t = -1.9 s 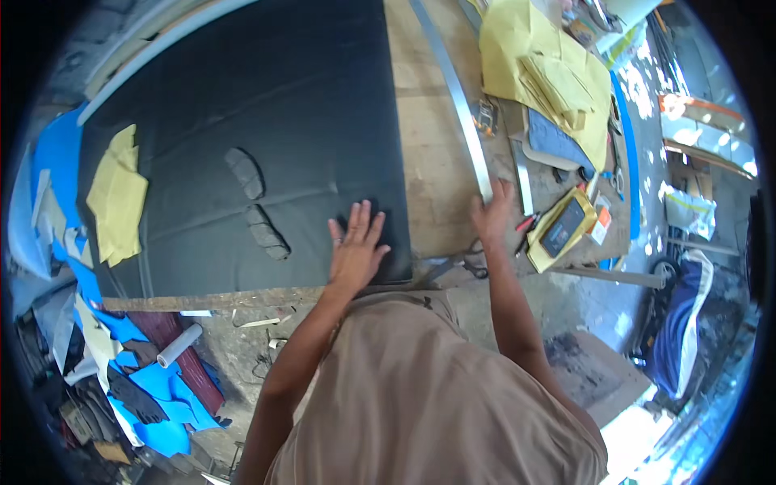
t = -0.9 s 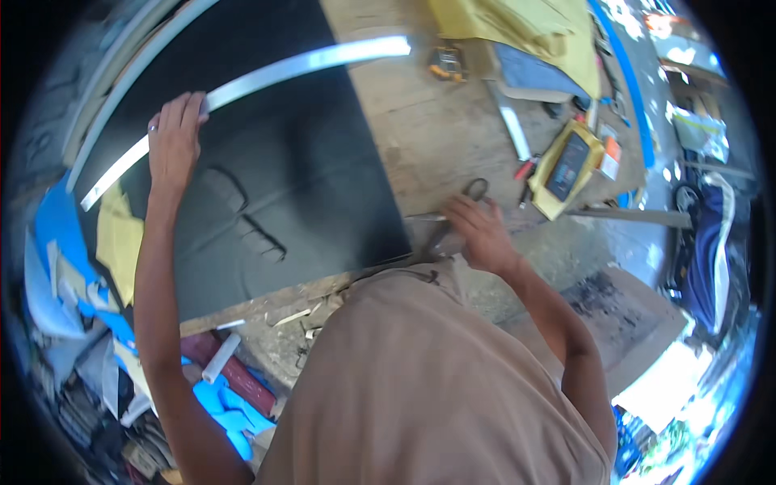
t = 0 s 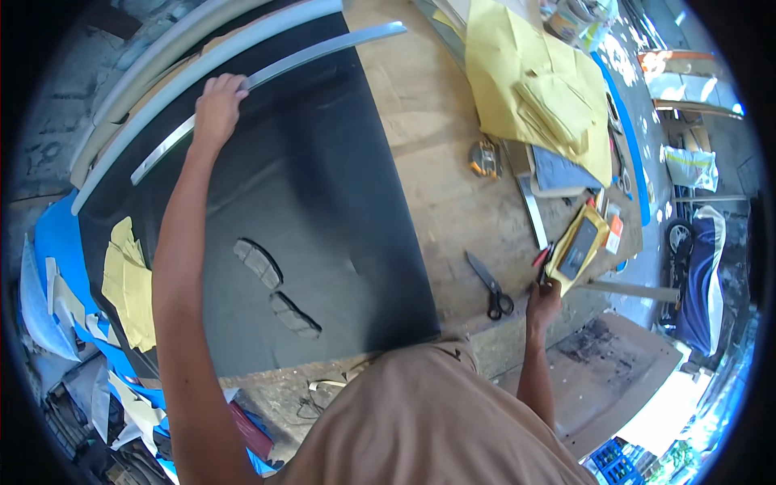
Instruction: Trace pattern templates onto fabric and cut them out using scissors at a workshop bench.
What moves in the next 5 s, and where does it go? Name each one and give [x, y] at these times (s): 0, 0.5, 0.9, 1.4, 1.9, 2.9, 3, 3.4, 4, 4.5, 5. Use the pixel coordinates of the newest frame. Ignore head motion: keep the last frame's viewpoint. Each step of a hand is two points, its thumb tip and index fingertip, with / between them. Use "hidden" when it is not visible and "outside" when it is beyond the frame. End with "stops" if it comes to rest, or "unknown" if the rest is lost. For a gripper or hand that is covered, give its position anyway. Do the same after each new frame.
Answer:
long metal ruler: [257, 79] [285, 77] [290, 76] [287, 79] [286, 78] [287, 77] [287, 77] [284, 77] [286, 80] [287, 77] [273, 71]
dark pen: [544, 264] [516, 244] [397, 61] [392, 66] [392, 66] [392, 68] [392, 68] [407, 57] [368, 51] [390, 46] [440, 155]
left hand: [242, 92]/[244, 81] [301, 76]/[304, 61] [313, 75]/[315, 65] [309, 76]/[313, 65] [310, 76]/[314, 65] [309, 76]/[313, 64] [309, 76]/[313, 64] [308, 78]/[313, 65] [309, 77]/[314, 65] [308, 76]/[313, 62] [359, 137]/[355, 112]
right hand: [537, 287]/[546, 281] [501, 271]/[499, 266] [398, 54]/[390, 40] [391, 57]/[388, 47] [392, 57]/[390, 47] [392, 57]/[389, 48] [392, 57]/[389, 48] [383, 54]/[383, 50] [353, 59]/[359, 60] [372, 53]/[376, 53] [455, 168]/[449, 138]

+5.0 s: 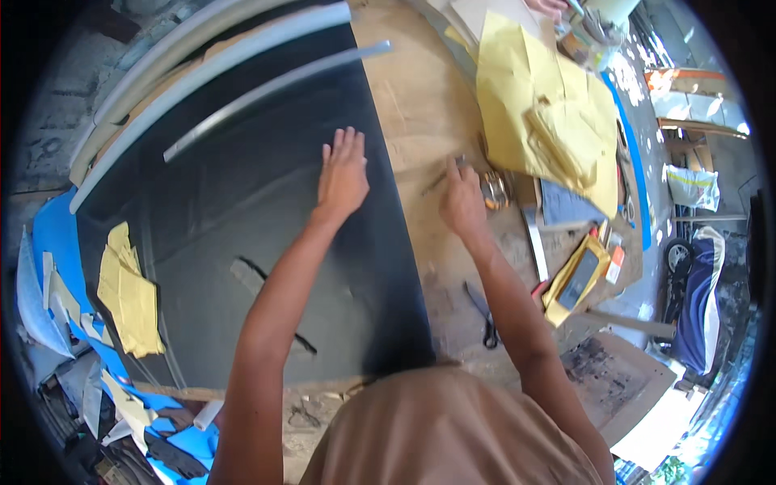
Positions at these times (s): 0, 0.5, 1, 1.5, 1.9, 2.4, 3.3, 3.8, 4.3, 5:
black-handled scissors: [484, 314] [486, 305] [492, 310] [467, 110] [417, 48] [410, 55] [397, 62] [392, 62] stops
left hand: [358, 154]/[354, 127] [407, 277]/[391, 246] [404, 380]/[402, 359] [376, 402]/[374, 395] [374, 271]/[365, 241] [392, 168]/[368, 139] unknown
right hand: [457, 190]/[451, 159] [493, 328]/[494, 318] [500, 335]/[496, 307] [500, 126]/[469, 100] [440, 53]/[420, 50] [443, 48]/[417, 55] [436, 58]/[403, 63] [433, 57]/[398, 62] [433, 60]/[397, 63] [427, 56]/[388, 60]

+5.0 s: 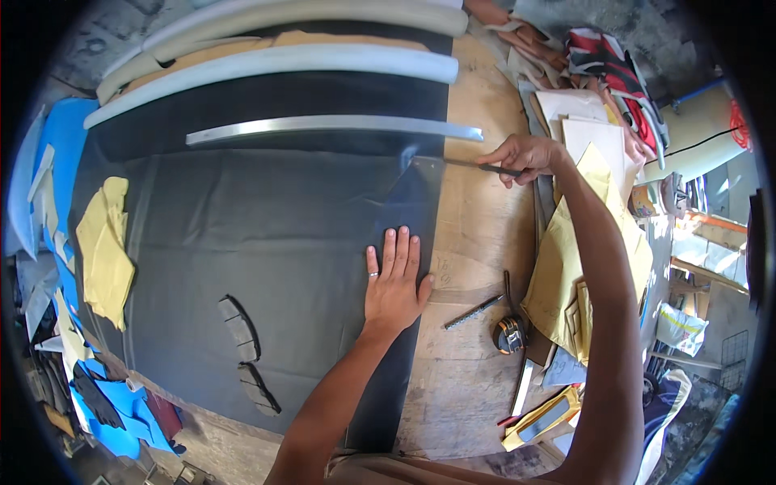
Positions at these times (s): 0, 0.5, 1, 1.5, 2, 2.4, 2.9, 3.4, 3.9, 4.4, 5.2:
black-handled scissors: [473, 165] [480, 326] [469, 406] [465, 416] stops
dark pen: [473, 312] [473, 312] [473, 312] [473, 312] [461, 302] [523, 328] [519, 289] [451, 179] [453, 178] [452, 180] [435, 402]
gray brake pad weight: [258, 389] [258, 389] [258, 373] [237, 339] [251, 323] [384, 343] [480, 339] [468, 349] stops
gray brake pad weight: [239, 329] [239, 329] [239, 329] [239, 329] [256, 333] [385, 354] [474, 349] [459, 353] stops
left hand: [430, 276]/[415, 237] [376, 390]/[382, 362] [267, 368]/[242, 364] [248, 333]/[222, 327] [247, 311]/[227, 314] [391, 333]/[359, 323] [475, 315]/[464, 299] [398, 228]/[407, 175] [397, 229]/[409, 174] [395, 229]/[408, 174] [406, 405]/[383, 392]
right hand: [513, 177]/[473, 161] [481, 369]/[479, 340] [458, 426]/[463, 414] [476, 366]/[470, 351] [471, 300]/[464, 285] [515, 328]/[516, 315] [496, 286]/[496, 278] [424, 182]/[425, 180] [428, 183]/[425, 182] [429, 185]/[430, 186] [430, 402]/[433, 399]

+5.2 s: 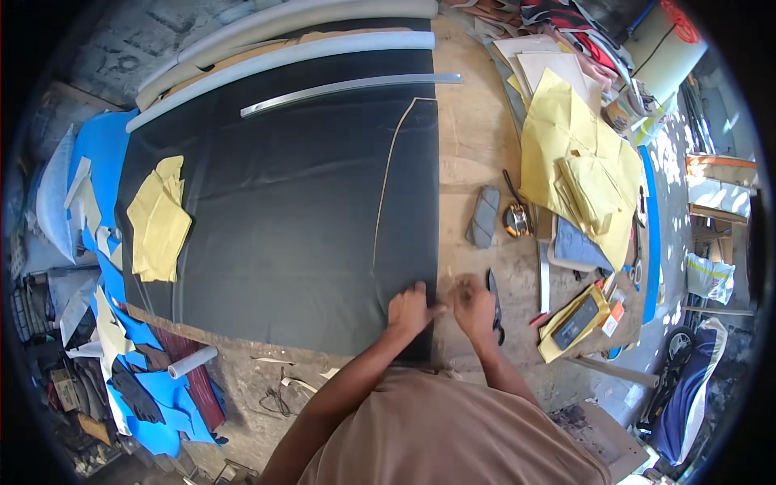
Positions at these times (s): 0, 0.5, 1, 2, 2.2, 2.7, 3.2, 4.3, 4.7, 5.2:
gray brake pad weight: [485, 215] [485, 215] [485, 215] [485, 215] [485, 215] [485, 215] [485, 215] [487, 201] [385, 137] [350, 126]
black fabric panel with white backing: [407, 218] [394, 252] [287, 272] [367, 215] [362, 220] [359, 222] [352, 226] [355, 214] stops
left hand: [439, 309]/[417, 297] [369, 307]/[374, 300] [277, 191]/[288, 195] [357, 235]/[358, 190] [346, 244]/[344, 199] [341, 245]/[339, 197] unknown
right hand: [459, 291]/[460, 289] [445, 297]/[471, 264] [315, 338]/[315, 328] [377, 349]/[386, 347] [374, 348]/[381, 347] [366, 364]/[373, 359] [349, 361]/[354, 348] [480, 215]/[496, 207] [380, 152]/[395, 139] [438, 171]/[450, 164]

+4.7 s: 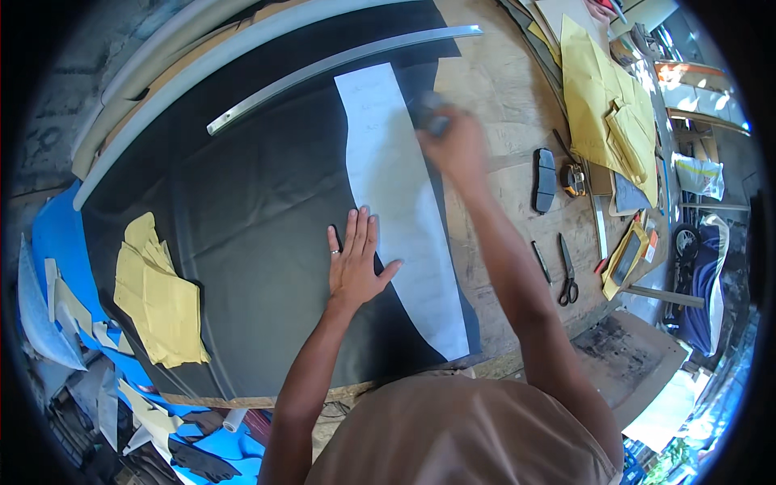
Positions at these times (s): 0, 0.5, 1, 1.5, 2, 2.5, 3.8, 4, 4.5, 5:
black-handled scissors: [567, 272] [567, 272] [567, 272] [567, 272] [564, 255] [561, 305] [471, 367] [471, 367] [470, 358] [468, 350]
gray brake pad weight: [432, 116] [380, 117] stops
gray brake pad weight: [544, 181] [544, 181] [517, 188] [422, 280] stops
right hand: [425, 134]/[439, 115] [494, 145]/[505, 135] [511, 198]/[513, 187] [440, 273]/[448, 259] [562, 283]/[567, 271] [564, 322]/[560, 299] [469, 389]/[471, 364] [469, 389]/[472, 364] [471, 380]/[472, 356] [468, 372]/[470, 346]

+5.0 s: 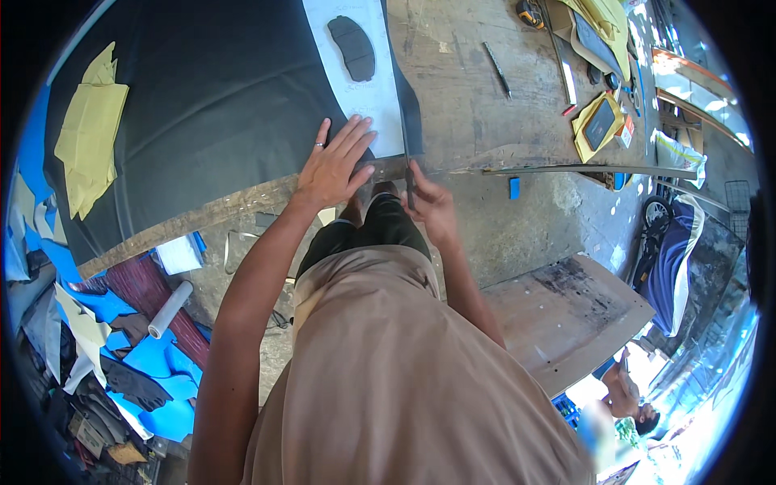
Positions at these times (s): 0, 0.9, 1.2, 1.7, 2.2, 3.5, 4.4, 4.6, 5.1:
black-handled scissors: [407, 167] [410, 147] [409, 147] [405, 130] [400, 93] [390, 19] outside outside outside
right hand: [408, 199]/[411, 165] [415, 189]/[415, 156] [411, 181]/[416, 148] [406, 160]/[408, 129] [403, 128]/[405, 94] [392, 41]/[392, 20] outside outside outside

